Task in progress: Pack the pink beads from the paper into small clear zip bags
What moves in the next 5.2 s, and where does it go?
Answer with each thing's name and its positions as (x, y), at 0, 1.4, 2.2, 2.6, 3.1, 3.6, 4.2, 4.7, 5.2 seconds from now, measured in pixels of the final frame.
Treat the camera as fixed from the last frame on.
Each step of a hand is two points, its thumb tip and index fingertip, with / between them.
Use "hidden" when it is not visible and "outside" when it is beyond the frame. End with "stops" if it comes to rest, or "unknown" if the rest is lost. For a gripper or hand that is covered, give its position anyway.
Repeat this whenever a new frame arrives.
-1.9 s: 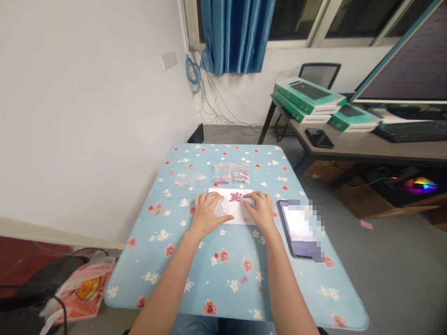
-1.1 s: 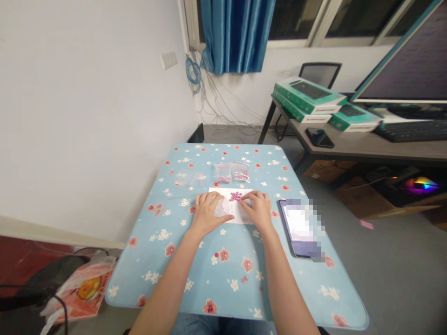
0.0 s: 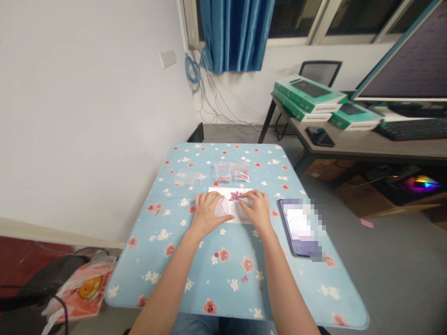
right hand: (240, 200)/(239, 198) (235, 200)/(234, 200) (239, 199)/(236, 195) (243, 200)/(241, 198) (235, 201)/(235, 199) (234, 201)/(231, 199) (241, 202)/(238, 200) (235, 202)/(233, 200) (227, 206)/(225, 203)

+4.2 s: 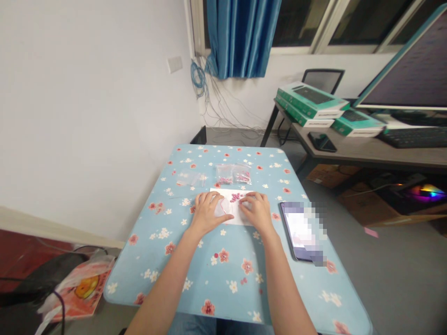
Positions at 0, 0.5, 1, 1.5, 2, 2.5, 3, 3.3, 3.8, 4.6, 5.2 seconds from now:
small clear zip bag: (222, 207) (222, 208) (222, 209) (208, 204) (222, 217) (223, 211) (223, 210) (223, 210) (222, 212) stops
pink beads: (235, 197) (235, 199) (230, 202) (226, 215) (222, 231) (222, 223) stops
left hand: (232, 217)/(225, 199) (233, 217)/(225, 199) (232, 217)/(225, 199) (203, 194)/(214, 191) (209, 189)/(231, 205) (221, 198)/(220, 204) (217, 197)/(218, 202) (218, 196)/(218, 202) (221, 199)/(220, 203) (225, 202)/(224, 204) (226, 204)/(225, 205)
right hand: (242, 204)/(239, 202) (236, 203)/(235, 202) (228, 207)/(226, 204) (235, 201)/(233, 198) (229, 203)/(229, 204) (235, 200)/(235, 203) (235, 201)/(235, 203) (233, 202)/(234, 203) (231, 203)/(232, 204) stops

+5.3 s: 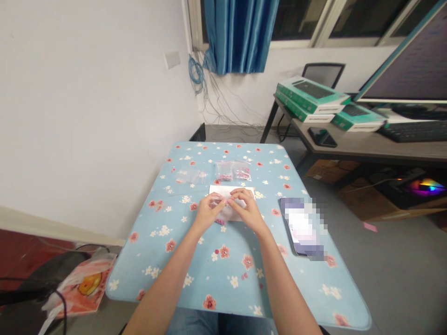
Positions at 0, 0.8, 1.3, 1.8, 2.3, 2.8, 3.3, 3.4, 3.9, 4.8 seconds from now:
small clear zip bag: (223, 211) (223, 209) (220, 200) (225, 171) stops
small clear zip bag: (192, 177) (192, 177) (192, 177) (192, 177) (192, 177) (192, 177) (194, 176) (194, 177) (199, 188) (220, 202)
pink beads: (220, 221) (221, 221) (224, 205) (222, 176) stops
left hand: (226, 201)/(225, 202) (220, 194)/(227, 198) (202, 185)/(205, 181) (213, 190)/(215, 188) (222, 200)/(224, 195) (215, 196)/(216, 192) (195, 187)/(195, 166) (197, 188)/(196, 168) (203, 200)/(201, 182) (232, 208)/(219, 201)
right hand: (229, 200)/(230, 203) (233, 200)/(233, 202) (228, 198)/(227, 201) (230, 169)/(229, 171) (247, 180)/(247, 176) (251, 190)/(251, 189) (251, 190)/(249, 188) (250, 190)/(249, 189) (250, 190)/(248, 189) (245, 194)/(241, 193)

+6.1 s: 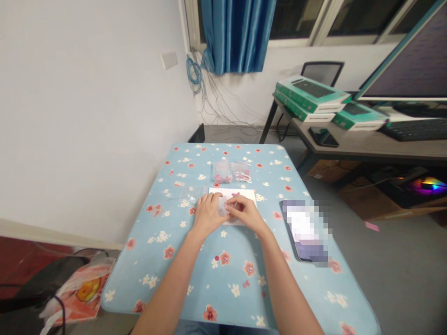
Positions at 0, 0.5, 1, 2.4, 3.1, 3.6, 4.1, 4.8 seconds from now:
left hand: (229, 211)/(223, 199) (234, 221)/(227, 199) (229, 213)/(222, 197) stops
right hand: (228, 206)/(225, 205) (230, 206)/(225, 203) (237, 201)/(232, 197) (230, 202)/(229, 201) (237, 203)/(233, 200) (237, 203)/(234, 201) (231, 203)/(229, 202) (242, 200)/(240, 201)

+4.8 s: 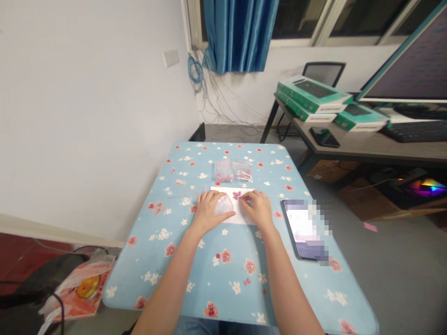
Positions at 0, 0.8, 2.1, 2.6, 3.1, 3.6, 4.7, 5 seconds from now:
right hand: (243, 199)/(241, 200) (233, 203)/(233, 202) (241, 202)/(239, 202) (236, 201)/(235, 201) (235, 200)/(233, 198) (243, 199)/(240, 196) (236, 200)/(235, 199) (232, 203)/(231, 201)

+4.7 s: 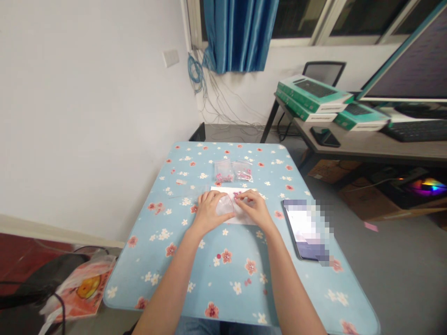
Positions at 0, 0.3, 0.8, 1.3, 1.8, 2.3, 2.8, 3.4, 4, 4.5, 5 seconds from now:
small clear zip bag: (224, 206) (224, 206) (224, 205) (224, 205) (224, 205) (224, 205) (224, 204) (228, 211) stops
left hand: (234, 214)/(227, 196) (234, 214)/(227, 196) (234, 214)/(227, 196) (234, 214)/(227, 196) (234, 214)/(227, 196) (234, 214)/(227, 195) (233, 211)/(226, 194) (224, 193)/(229, 200) (230, 199)/(227, 206) (224, 201)/(223, 204) (227, 200)/(227, 203)
right hand: (236, 200)/(235, 199) (232, 203)/(231, 201) (241, 199)/(239, 192) (245, 198)/(243, 196) (245, 197)/(243, 196) (236, 199)/(234, 198) (237, 199)/(236, 195) (238, 201)/(239, 203) (240, 205)/(244, 210) (238, 202)/(240, 206) (236, 201)/(238, 205)

